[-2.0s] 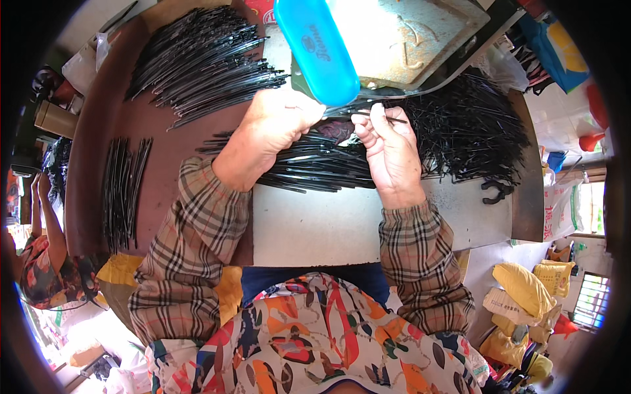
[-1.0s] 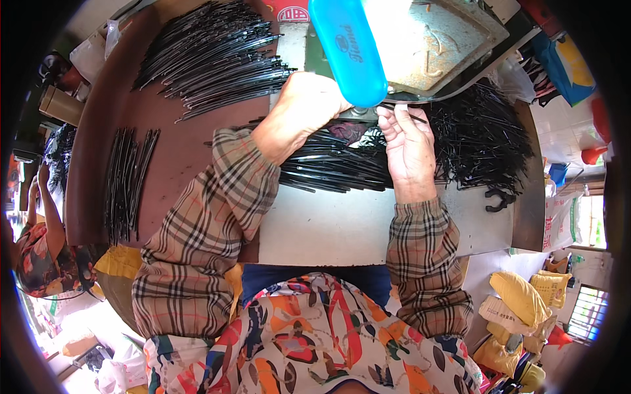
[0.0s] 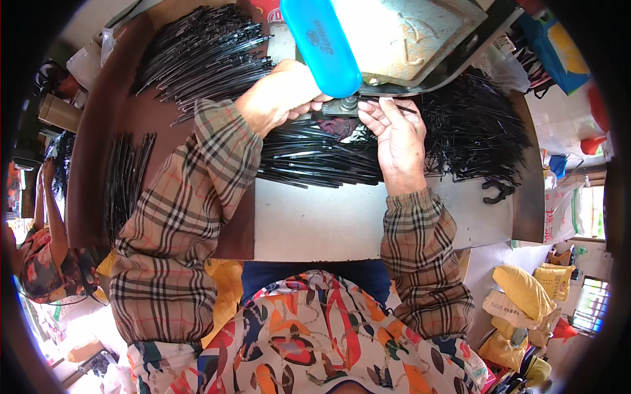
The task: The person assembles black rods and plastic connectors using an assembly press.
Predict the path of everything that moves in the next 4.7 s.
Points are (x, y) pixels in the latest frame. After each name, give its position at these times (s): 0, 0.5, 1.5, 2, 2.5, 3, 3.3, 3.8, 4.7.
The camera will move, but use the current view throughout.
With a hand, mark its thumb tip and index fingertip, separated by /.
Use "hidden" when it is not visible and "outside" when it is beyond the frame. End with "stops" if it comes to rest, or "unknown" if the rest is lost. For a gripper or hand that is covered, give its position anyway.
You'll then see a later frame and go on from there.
hinged black rod assembly: (357, 98) (356, 165) (295, 176) (305, 180) (303, 185) (306, 185) (315, 186) (325, 178) (318, 179)
left hand: (338, 83)/(331, 98) (314, 163)/(310, 160) (293, 138)/(309, 144) (308, 145)/(324, 151) (306, 148)/(321, 151) (321, 151)/(321, 127) (329, 153)/(333, 134) (350, 148)/(348, 128) (345, 142)/(344, 119)
right hand: (387, 95)/(384, 97) (381, 176)/(380, 159) (392, 214)/(400, 203) (390, 224)/(399, 220) (388, 217)/(399, 220) (484, 185)/(484, 180) (488, 173)/(487, 160) (387, 144)/(386, 129) (351, 129)/(348, 133)

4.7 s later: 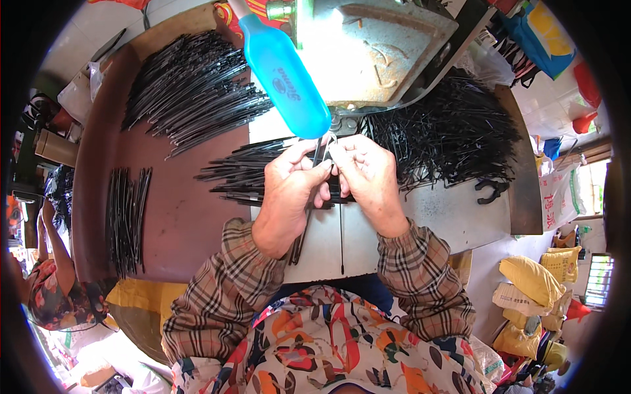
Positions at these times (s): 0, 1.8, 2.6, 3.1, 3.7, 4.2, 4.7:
hinged black rod assembly: (308, 202) (302, 187) (304, 190) (305, 191) (278, 210) (282, 228) (281, 215)
thin black rod: (341, 212) (320, 202) (333, 200) (329, 199) (294, 199) (268, 212) (300, 230)
left hand: (330, 164)/(328, 140) (315, 183)/(324, 177) (319, 177)/(331, 171) (320, 179)/(329, 182) (273, 221)/(276, 210) (250, 245)/(266, 217) (276, 238)/(276, 238)
right hand: (335, 150)/(332, 154) (336, 133)/(330, 137) (335, 126)/(330, 134) (338, 131)/(336, 138) (316, 175)/(305, 165) (326, 197)/(321, 181) (313, 197)/(316, 209)

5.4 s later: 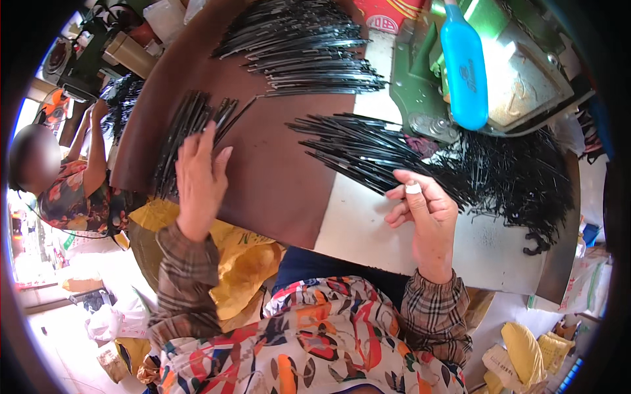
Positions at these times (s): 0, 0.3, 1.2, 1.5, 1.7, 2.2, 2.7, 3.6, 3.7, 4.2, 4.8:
hinged black rod assembly: (225, 126) (183, 120) (196, 127) stops
small bundle of black rods: (184, 141) (172, 130) (178, 138) stops
short black rod: hidden hidden hidden hidden hidden (404, 164) (439, 169) (390, 139) (391, 138) (394, 138) hidden
thin wire hook: hidden hidden hidden hidden (480, 211) (480, 212) (459, 184) (427, 142) (428, 143) (429, 141) (432, 131)
left hand: (221, 150)/(214, 124) (184, 128)/(184, 104) (359, 195)/(368, 193) (364, 180)/(372, 176) (373, 170)/(389, 161) (398, 173)/(411, 165) (441, 167)/(444, 162) (404, 139)/(407, 132) (408, 140)/(407, 133) (406, 142)/(409, 132) (411, 127)/(416, 117)
right hand: (412, 183)/(397, 176) (402, 206)/(402, 198) (479, 228)/(483, 221) (481, 213)/(480, 208) (493, 209)/(496, 201) (491, 211)/(491, 205) (471, 197)/(479, 191) (440, 154)/(439, 151) (438, 157)/(437, 154) (437, 157)/(436, 153) (442, 141)/(439, 137)

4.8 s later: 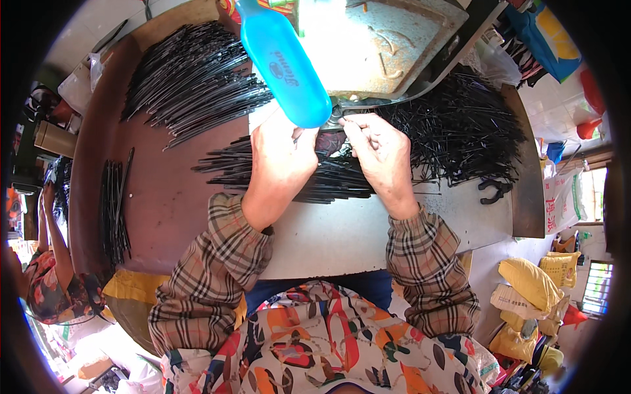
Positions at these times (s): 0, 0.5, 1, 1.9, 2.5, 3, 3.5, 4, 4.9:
short black rod: hidden hidden hidden (326, 144) (350, 150) (346, 176) (347, 172) (347, 157) (348, 158)
thin wire hook: (335, 121) hidden hidden (332, 142) (357, 145) (355, 151) (355, 146) (346, 127) (345, 125)
long black rod with connector: hidden hidden hidden hidden hidden (213, 132) (208, 136) (314, 139) (314, 142)
left hand: (310, 126)/(313, 113) (317, 125)/(325, 118) (314, 124)/(321, 116) (330, 142)/(326, 134) (330, 161)/(322, 156) (233, 128)/(229, 119) (227, 124)/(225, 122) (312, 139)/(320, 128) (319, 145)/(322, 129)
right hand: (349, 128)/(346, 124) (348, 128)/(346, 128) (352, 126)/(350, 124) (339, 152)/(338, 146) (354, 147)/(342, 146) (345, 160)/(343, 161) (343, 154)/(339, 157) (341, 140)/(333, 136) (342, 141)/(336, 138)

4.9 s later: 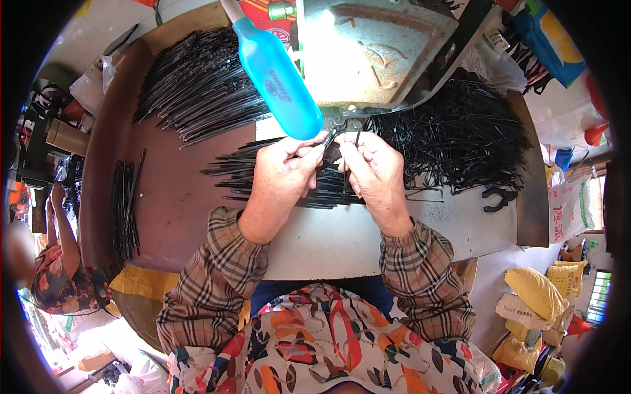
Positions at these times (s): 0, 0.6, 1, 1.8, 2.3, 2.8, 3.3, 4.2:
short black rod: (350, 165) (349, 165) (348, 154) (349, 156) (356, 153) (365, 152) (376, 135) (373, 135)
left hand: (321, 153)/(325, 136) (325, 154)/(326, 134) (321, 142)/(326, 118) (318, 154)/(331, 122) (319, 161)/(333, 125) (296, 154)/(302, 153) (315, 145)/(313, 140) (305, 144)/(303, 147)
right hand: (344, 148)/(339, 146) (344, 143)/(339, 143) (344, 130)/(341, 136) (346, 129)/(341, 135) (350, 134)/(346, 145) (368, 128)/(366, 136) (370, 129)/(365, 129) (368, 130)/(368, 131)

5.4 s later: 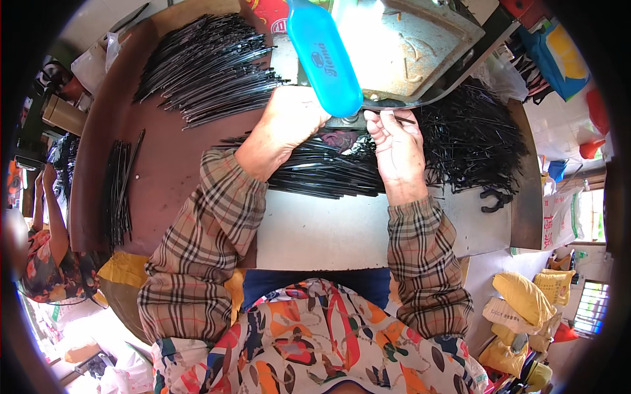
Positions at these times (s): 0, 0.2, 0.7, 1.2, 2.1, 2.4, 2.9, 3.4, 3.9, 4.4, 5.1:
short black rod: (389, 115) (389, 115) (388, 114) (360, 167) (292, 189) (299, 193) (318, 192) (325, 198) (319, 199) (317, 200) (313, 193)
long black rod with connector: hidden hidden (336, 115) (351, 161) (282, 185) (289, 191) (306, 191) (314, 189) (307, 195) (304, 196) (302, 188)
left hand: (331, 108)/(328, 120) (322, 104)/(318, 116) (327, 103)/(323, 116) (324, 161)/(325, 160) (295, 157)/(312, 142) (304, 164)/(311, 142) (324, 168)/(329, 146) (337, 174)/(339, 148) (330, 173)/(332, 148) (327, 175)/(329, 149) (330, 155)/(331, 131)
right hand: (387, 109)/(388, 107) (385, 108)/(383, 106) (385, 106)/(382, 106) (391, 160)/(389, 157) outside outside outside (473, 393)/outside (459, 156)/(463, 145) (447, 153)/(446, 147) (341, 138)/(339, 138)

